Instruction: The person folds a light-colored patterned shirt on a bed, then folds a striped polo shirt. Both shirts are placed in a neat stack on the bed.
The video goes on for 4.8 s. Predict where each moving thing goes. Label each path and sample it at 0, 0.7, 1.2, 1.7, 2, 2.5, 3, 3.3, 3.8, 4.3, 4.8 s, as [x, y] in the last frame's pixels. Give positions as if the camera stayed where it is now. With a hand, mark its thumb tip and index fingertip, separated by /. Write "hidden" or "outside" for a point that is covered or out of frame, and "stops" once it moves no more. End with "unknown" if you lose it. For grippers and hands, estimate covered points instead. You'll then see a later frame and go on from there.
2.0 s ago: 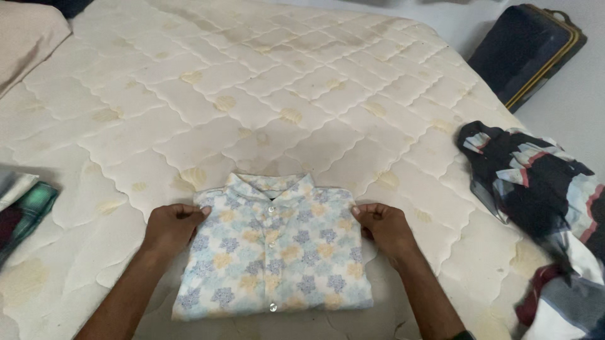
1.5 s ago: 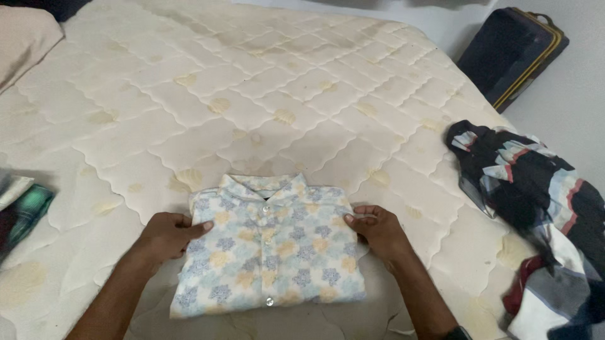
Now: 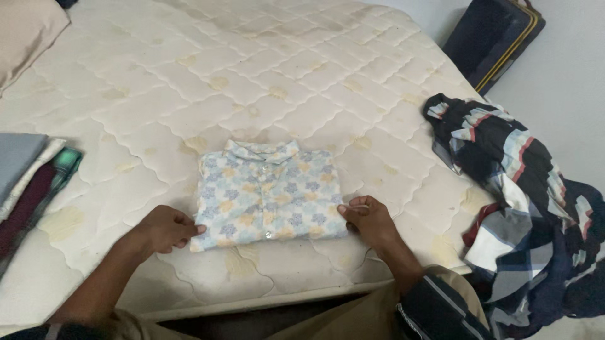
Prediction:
left hand: [206, 230]/[192, 235] [201, 245]/[189, 243] [192, 247]/[182, 245] [264, 205]/[256, 175] [266, 219]/[240, 181] [242, 187]/[210, 155] [271, 210]/[244, 176] [230, 170]/[208, 153] [213, 153]/[213, 157] [215, 150]/[216, 157] [220, 152]/[204, 165]
right hand: [340, 209]/[349, 208] [338, 229]/[350, 222] [343, 234]/[358, 233] [308, 194]/[311, 182] [272, 207]/[289, 181] [290, 187]/[307, 165] [285, 176]/[304, 153] [283, 167]/[301, 144] [241, 210]/[248, 184] stops

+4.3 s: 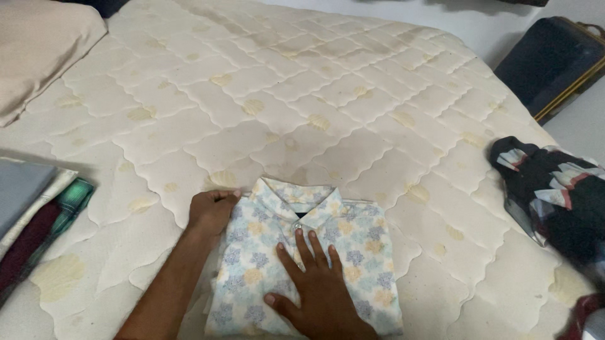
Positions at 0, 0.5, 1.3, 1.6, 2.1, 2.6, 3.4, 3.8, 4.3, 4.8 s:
left hand: [240, 192]/[241, 199] [247, 198]/[226, 209] [227, 268]/[220, 280] [229, 277]/[222, 292] [238, 278]/[220, 291] [223, 272]/[215, 279] [221, 267]/[219, 265] [233, 262]/[220, 263] [228, 267]/[224, 270] [228, 240]/[225, 262]
right hand: [266, 295]/[281, 246] [266, 295]/[281, 247] [265, 299]/[281, 248] [263, 302]/[280, 249] [264, 305]/[281, 251] [263, 305]/[280, 249] [222, 213]/[234, 202] [236, 201]/[243, 214] [216, 217]/[228, 209] [236, 192]/[229, 186]

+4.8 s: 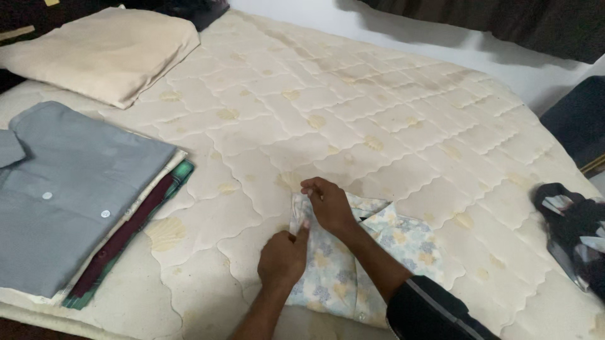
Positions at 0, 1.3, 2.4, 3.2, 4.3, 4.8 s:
left hand: [305, 229]/[295, 249] [297, 242]/[284, 244] [295, 254]/[275, 240] [344, 301]/[320, 240] [375, 312]/[364, 262] [386, 295]/[378, 249]
right hand: [311, 191]/[305, 185] [306, 200]/[302, 195] [299, 262]/[307, 230] [349, 275]/[369, 239] [374, 255]/[401, 223] [395, 232]/[420, 209]

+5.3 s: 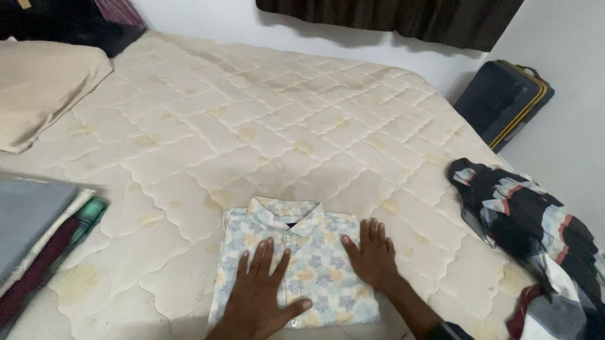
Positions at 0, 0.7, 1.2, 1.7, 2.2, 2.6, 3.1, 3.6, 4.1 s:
light floral patterned shirt: [294, 264] [294, 264] [294, 264] [294, 264] [291, 271] [294, 270] [279, 260] [123, 266] outside
left hand: [309, 303]/[284, 251] [317, 286]/[306, 244] [341, 253]/[343, 226] [296, 247]/[310, 210] [238, 259]/[211, 247] [245, 253]/[221, 244] [225, 243]/[213, 232] [24, 269]/[10, 252] outside
right hand: [343, 240]/[366, 220] [322, 281]/[342, 245] [326, 278]/[347, 249] [336, 265]/[370, 237] [344, 254]/[359, 252] [340, 245]/[353, 238] [332, 228]/[344, 202] [206, 193]/[220, 153] outside/[7, 126]

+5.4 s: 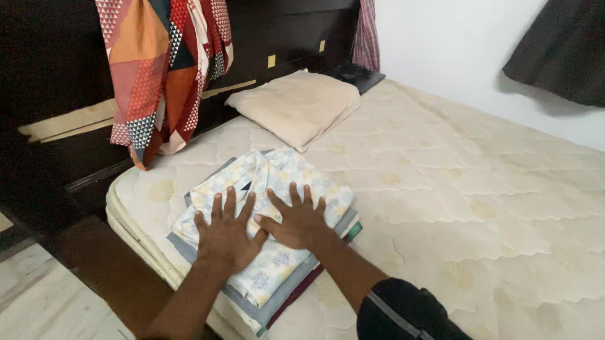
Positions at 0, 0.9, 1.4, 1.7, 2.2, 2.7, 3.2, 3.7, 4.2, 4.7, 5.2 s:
light floral patterned shirt: [265, 217] [381, 246] stops
left hand: [268, 227]/[250, 192] [268, 232]/[250, 200] [269, 236]/[251, 202] [264, 231]/[247, 199] [353, 254]/[346, 215] outside outside outside outside outside outside
right hand: [253, 220]/[268, 189] [301, 213]/[328, 193] [264, 243]/[284, 208] [270, 263]/[283, 225] [418, 291]/[422, 241] outside outside outside outside outside outside

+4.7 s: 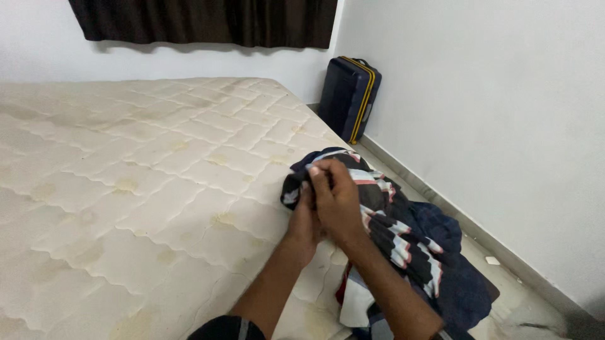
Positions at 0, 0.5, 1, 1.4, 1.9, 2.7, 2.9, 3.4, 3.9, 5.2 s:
dark striped polo shirt: [364, 208] [185, 254] [112, 339] outside outside outside outside outside outside outside
left hand: [306, 187]/[328, 190] [93, 159]/[129, 163] [34, 328]/[38, 336] outside/[14, 294] outside outside outside outside outside unknown
right hand: [314, 171]/[313, 170] [171, 226]/[175, 227] [70, 299]/[86, 239] [84, 300]/[70, 285] [23, 203]/[39, 177] [25, 91]/[34, 66] outside [0, 29]/[41, 33] outside outside

